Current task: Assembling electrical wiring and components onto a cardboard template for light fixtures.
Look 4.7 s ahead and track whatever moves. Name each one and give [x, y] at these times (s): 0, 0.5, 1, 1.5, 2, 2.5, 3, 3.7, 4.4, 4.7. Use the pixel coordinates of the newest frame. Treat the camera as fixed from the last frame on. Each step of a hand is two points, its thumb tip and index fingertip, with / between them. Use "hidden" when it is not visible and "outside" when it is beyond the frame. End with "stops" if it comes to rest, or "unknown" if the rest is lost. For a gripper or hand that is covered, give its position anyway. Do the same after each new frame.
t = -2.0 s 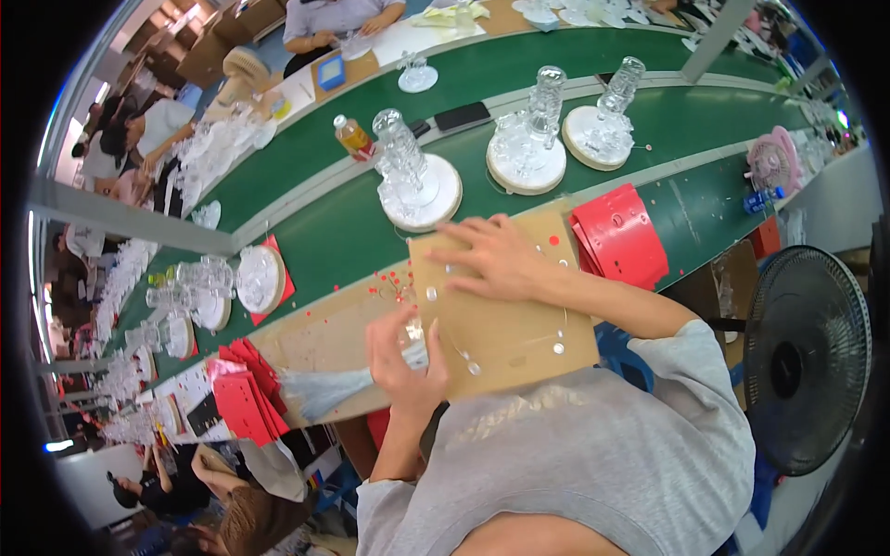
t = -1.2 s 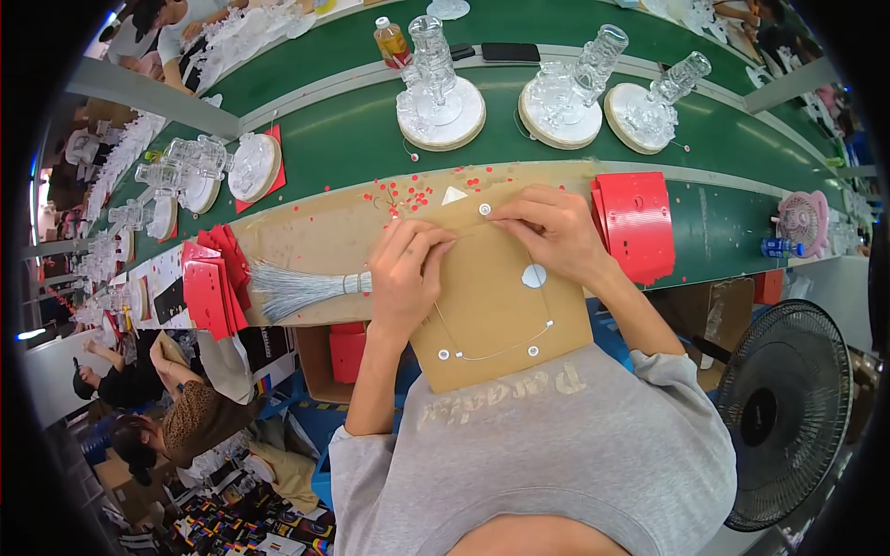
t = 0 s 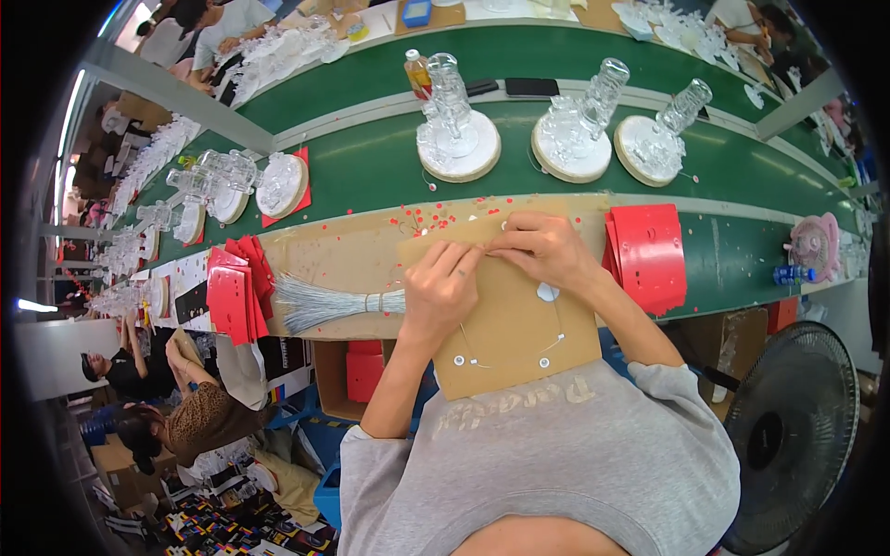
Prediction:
red and brown cardboard sheet: [503, 309] [487, 311] [500, 305] [506, 303] [517, 297] [525, 295] [529, 296] [528, 294] [529, 286] [543, 270]
thin silver tie wire: [556, 314] [510, 358] [517, 352] [521, 350] [538, 345] [532, 346] [543, 345] [545, 342] [544, 346] [557, 332]
left hand: [470, 258]/[477, 252] [472, 255]/[473, 246] [476, 258]/[473, 250] [489, 266]/[487, 245] [503, 264]/[496, 248] [483, 257]/[492, 233] [487, 259]/[506, 226] [501, 267]/[529, 231] [514, 269]/[526, 237] [512, 243]/[522, 215]
right hand: [498, 255]/[494, 245] [497, 251]/[494, 246] [502, 242]/[499, 238] [499, 239]/[497, 234] [511, 241]/[507, 236] [522, 253]/[528, 241] [534, 240]/[530, 235] [530, 240]/[530, 225] [539, 225]/[524, 193] [591, 229]/[585, 211]

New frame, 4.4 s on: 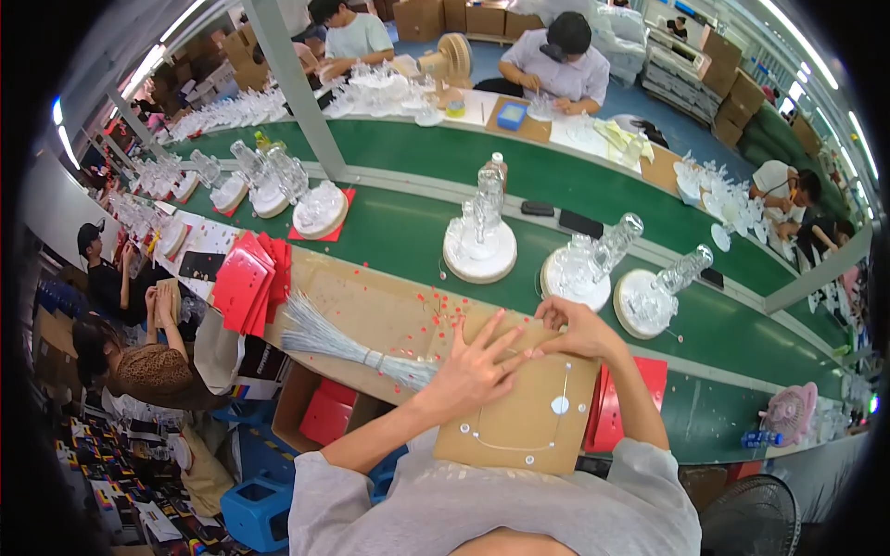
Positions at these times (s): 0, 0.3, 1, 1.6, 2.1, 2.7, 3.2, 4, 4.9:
red and brown cardboard sheet: [519, 392] [531, 387] [670, 457] [608, 255] [556, 284] [558, 272] stops
clear lamp with round white base: hidden hidden [600, 418] [664, 296] [575, 264] [569, 256] stops
clear lamp with round white base: [585, 268] [585, 268] [579, 267] [405, 311] [407, 359] [461, 348] [544, 425] [519, 354] [515, 360]
thin silver tie wire: [512, 448] [524, 443] [625, 516] hidden hidden hidden hidden hidden hidden
left hand: [509, 376]/[530, 353] [516, 354]/[533, 335] [627, 259]/[619, 229] [363, 327]/[358, 269] [343, 257]/[375, 222] [352, 296]/[382, 275] [504, 403]/[515, 404] [503, 393]/[516, 360] [518, 438]/[515, 429]
right hand: [541, 348]/[538, 319] [580, 367]/[580, 352] [686, 422]/[697, 409] [660, 296]/[655, 273] [564, 256]/[575, 250] [542, 347]/[525, 338] [595, 425]/[628, 411] [546, 435]/[554, 435] [520, 450]/[521, 444]

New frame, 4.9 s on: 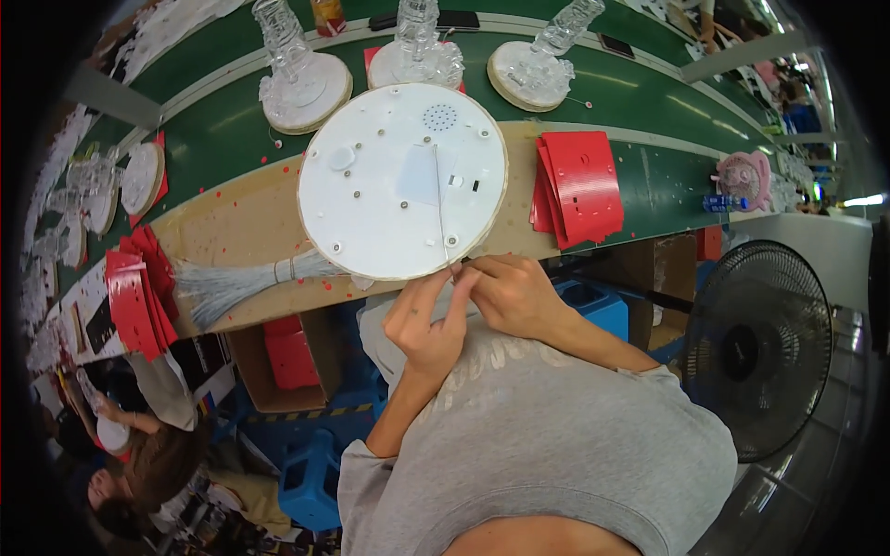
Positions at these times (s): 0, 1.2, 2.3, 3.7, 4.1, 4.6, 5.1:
clear lamp with round white base: [403, 182] [425, 165] hidden hidden hidden hidden hidden
red and brown cardboard sheet: [581, 185] [571, 175] [457, 180] [477, 206] [485, 203] [450, 196] [459, 208]
left hand: [458, 273]/[448, 263] [401, 256]/[422, 264] [361, 313]/[410, 285] [411, 251]/[341, 203] [448, 285]/[383, 235] [513, 231]/[479, 176] [542, 235]/[498, 184]
right hand: [469, 288]/[466, 280] [531, 214]/[565, 183] [509, 151]/[493, 118] [477, 180]/[459, 121] [480, 166]/[470, 106] [526, 105]/[502, 83] [379, 110]/[355, 110]

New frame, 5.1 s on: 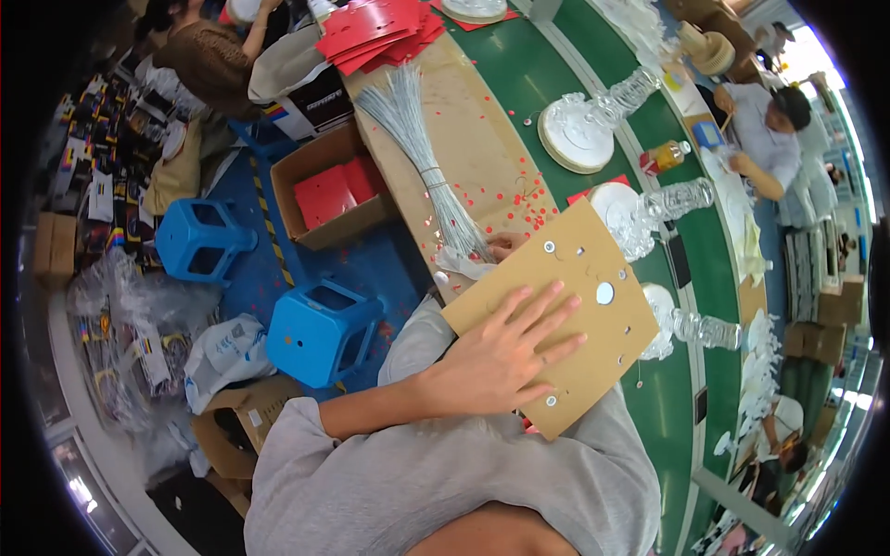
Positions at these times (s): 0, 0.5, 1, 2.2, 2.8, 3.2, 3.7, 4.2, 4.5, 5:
red and brown cardboard sheet: [556, 313] [564, 301] [576, 309] [576, 316] [571, 313] [572, 312] [569, 311] [568, 311] [580, 317] [580, 330]
thin silver tie wire: hidden hidden [636, 373] [643, 420] [657, 425] [667, 436] [652, 436] [649, 436] [639, 427] [573, 386]
left hand: [552, 390]/[584, 339] [557, 405]/[595, 331] [530, 397]/[590, 333] [528, 396]/[571, 372] [522, 395]/[569, 376] [524, 396]/[569, 375] [523, 398]/[567, 377] [523, 401]/[563, 382] [538, 400]/[564, 373] [561, 371]/[566, 366]
right hand: [596, 222]/[588, 201] [561, 239]/[552, 222] [638, 378]/[638, 373] [587, 407]/[596, 380] [582, 414]/[592, 380] [585, 416]/[595, 384] [581, 411]/[590, 382] [584, 410]/[594, 386] [579, 408]/[588, 386] [566, 413]/[582, 391]

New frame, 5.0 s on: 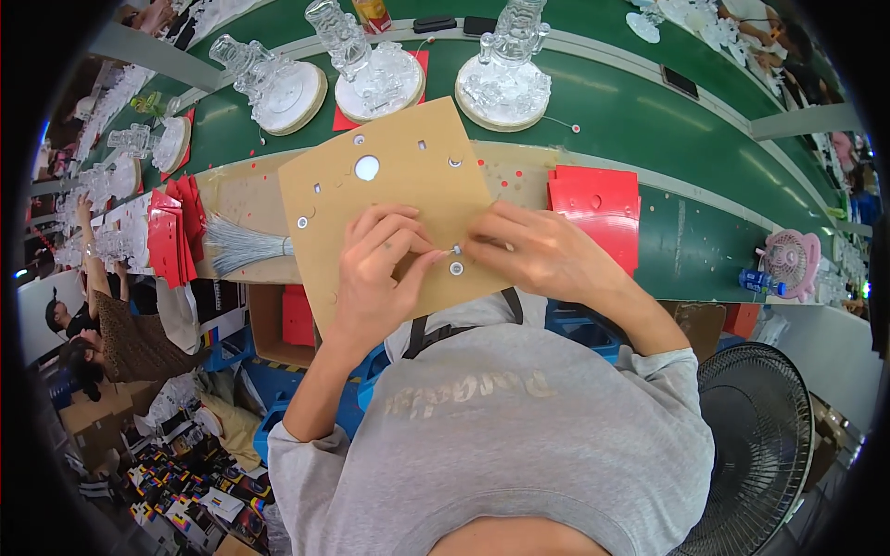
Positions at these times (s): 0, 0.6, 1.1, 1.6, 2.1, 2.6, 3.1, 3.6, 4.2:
red and brown cardboard sheet: [394, 218] [405, 209] [391, 242] [383, 234] [389, 229] [397, 225] stops
thin silver tie wire: [459, 250] [429, 254] [484, 296] [448, 283] [466, 274] [477, 268] [484, 267] stops
left hand: [433, 254]/[422, 251] [357, 272]/[347, 279] [336, 294]/[311, 229] [338, 289]/[321, 210] [337, 296]/[326, 207] [347, 295]/[332, 202] [350, 294]/[334, 199] [351, 294]/[335, 199] [355, 302]/[327, 198]
right hand: [492, 270]/[471, 242] [485, 295]/[471, 218] [379, 316]/[355, 299] [366, 314]/[332, 289] [395, 309]/[358, 281] [409, 317]/[369, 283] [403, 321]/[372, 282] [401, 309]/[375, 280] [394, 306]/[373, 285]

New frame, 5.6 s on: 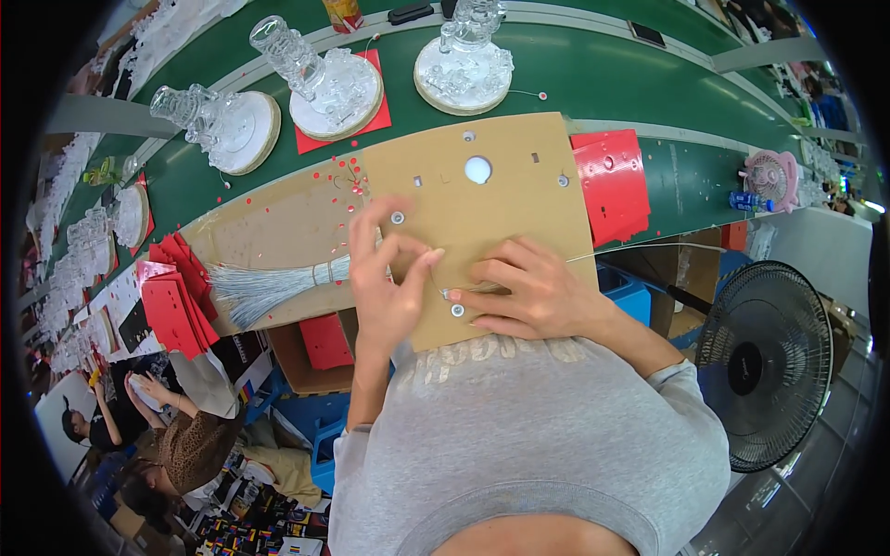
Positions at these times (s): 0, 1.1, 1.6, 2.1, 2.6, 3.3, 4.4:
red and brown cardboard sheet: [476, 229] [476, 242] [480, 245] [490, 246] [499, 245] [506, 245] [528, 239]
thin silver tie wire: [581, 257] [616, 249] [581, 267] [587, 274] [595, 272] [602, 270] [609, 269]
left hand: [430, 260]/[421, 250] [494, 282]/[514, 213] [513, 270]/[514, 196] [523, 271]/[525, 195] [531, 270]/[531, 195] [541, 268]/[539, 192] [558, 256]/[561, 163]
right hand: [480, 321]/[456, 297] [756, 140]/[755, 111] [551, 191]/[539, 179] [558, 201]/[549, 186] [581, 204]/[557, 183] [593, 195]/[574, 182] [601, 192]/[585, 181]

